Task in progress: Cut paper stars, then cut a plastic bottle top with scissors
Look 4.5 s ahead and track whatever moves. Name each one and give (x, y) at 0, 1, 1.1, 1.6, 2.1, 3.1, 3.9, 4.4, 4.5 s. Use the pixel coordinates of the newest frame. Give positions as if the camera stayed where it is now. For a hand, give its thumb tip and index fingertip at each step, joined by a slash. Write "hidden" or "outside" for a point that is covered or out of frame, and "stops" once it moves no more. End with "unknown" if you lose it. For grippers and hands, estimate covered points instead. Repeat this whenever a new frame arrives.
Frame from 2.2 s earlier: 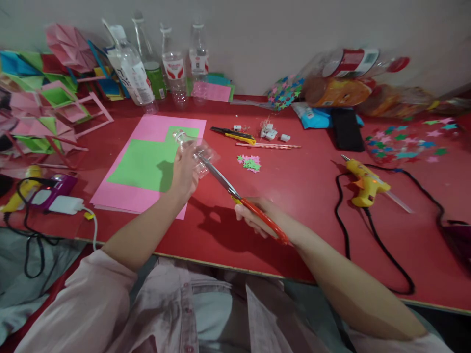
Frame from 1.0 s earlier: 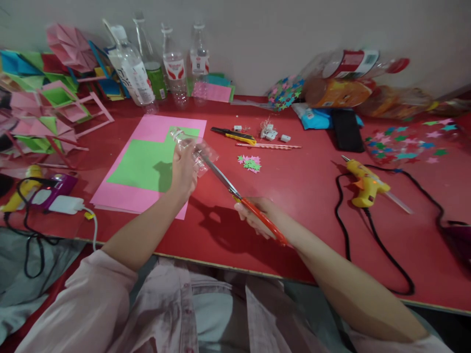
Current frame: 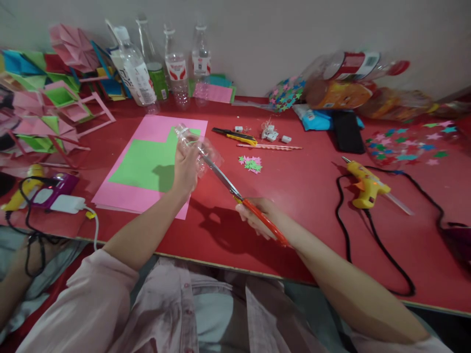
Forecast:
clear plastic bottle top: (198, 150) (199, 150) (199, 150) (201, 150) (203, 152) (206, 153) stops
left hand: (201, 139)/(196, 138) (203, 141)/(197, 138) (203, 141)/(198, 138) (205, 142)/(198, 138) (208, 146)/(200, 140) (213, 150)/(204, 145) (217, 154)/(206, 143) stops

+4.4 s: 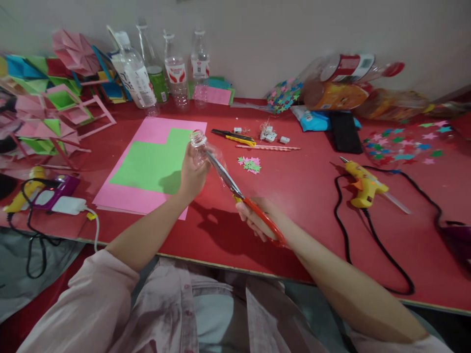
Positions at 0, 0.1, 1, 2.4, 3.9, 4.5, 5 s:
left hand: (214, 153)/(204, 145) (215, 154)/(204, 145) (219, 159)/(209, 148) (197, 138)/(205, 137) (199, 143)/(194, 144) stops
right hand: (229, 201)/(244, 217) (229, 200)/(244, 216) (228, 200)/(244, 215) (232, 196)/(247, 210) (227, 211)/(243, 219) (227, 211)/(242, 218) (227, 206)/(246, 217)

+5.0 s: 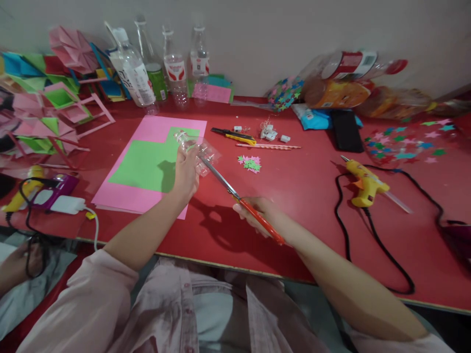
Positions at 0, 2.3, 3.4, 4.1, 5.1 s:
clear plastic bottle top: (199, 152) hidden (203, 152) (208, 154) (209, 155)

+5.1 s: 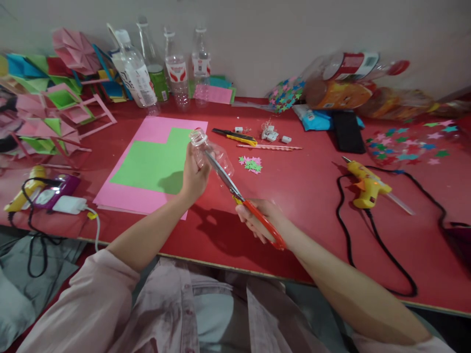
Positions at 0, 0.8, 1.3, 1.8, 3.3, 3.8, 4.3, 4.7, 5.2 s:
red and yellow handled scissors: (241, 199) (243, 199) (243, 197) (250, 185) (244, 196) (241, 197) stops
clear plastic bottle top: (210, 156) (210, 157) (209, 157) (204, 151) (192, 151) (199, 153) stops
left hand: (212, 153)/(207, 146) (211, 156)/(208, 145) (213, 156)/(207, 145) (207, 151)/(200, 137) (189, 139)/(190, 143) (196, 140)/(197, 144) (198, 142)/(199, 143) (197, 142)/(196, 143) (196, 140)/(195, 141)
right hand: (229, 205)/(244, 218) (228, 203)/(244, 218) (229, 200)/(244, 216) (238, 187)/(247, 208) (231, 208)/(259, 212) (229, 209)/(246, 217) (227, 209)/(244, 217) (228, 208)/(244, 217) (228, 204)/(243, 217)

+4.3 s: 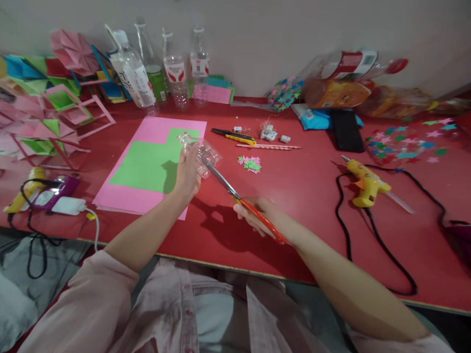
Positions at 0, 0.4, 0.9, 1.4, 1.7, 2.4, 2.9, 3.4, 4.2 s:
red and yellow handled scissors: (238, 197) (239, 197) (238, 198) (236, 196) (242, 194) (240, 191) (242, 194) (243, 194) (229, 169)
clear plastic bottle top: (200, 153) (199, 153) (199, 152) (201, 151) (203, 145) (210, 151) (210, 153) (214, 153) (197, 146)
left hand: (197, 142)/(197, 143) (196, 142)/(195, 143) (195, 140)/(194, 141) (198, 142)/(195, 140) (202, 135)/(198, 134) (206, 142)/(201, 138) (208, 145)/(202, 142) (211, 145)/(208, 143) (193, 135)/(189, 133)
right hand: (226, 209)/(244, 217) (227, 207)/(243, 216) (227, 203)/(242, 216) (230, 201)/(241, 218) (235, 199)/(246, 215) (230, 197)/(245, 208) (235, 195)/(249, 213) (237, 199)/(247, 215) (224, 170)/(234, 191)

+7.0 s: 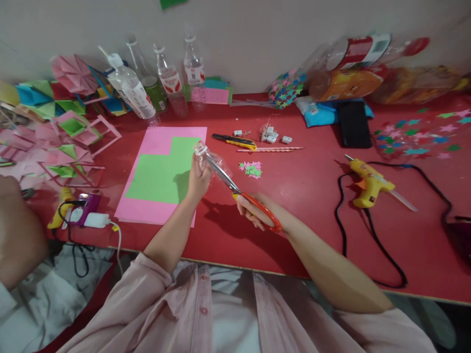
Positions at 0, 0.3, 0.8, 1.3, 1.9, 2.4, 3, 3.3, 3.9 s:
red and yellow handled scissors: (239, 191) (241, 192) (238, 192) (233, 194) (257, 172) (252, 171) (242, 177) (240, 182) (239, 189)
clear plastic bottle top: (210, 161) (210, 162) (210, 162) (200, 158) (222, 167) (227, 175) (227, 176) (226, 175) (228, 179)
left hand: (210, 163)/(206, 151) (212, 164)/(209, 153) (210, 165)/(205, 151) (201, 153)/(197, 149) (213, 158)/(219, 157) (218, 166)/(225, 161) (224, 170)/(227, 165) (231, 173)/(230, 168) (238, 174)/(231, 171)
right hand: (230, 196)/(243, 212) (233, 196)/(244, 212) (226, 197)/(243, 209) (227, 199)/(240, 215) (235, 179)/(250, 186) (240, 183)/(251, 187) (242, 187)/(244, 187) (241, 191)/(243, 188) (241, 197)/(248, 196)

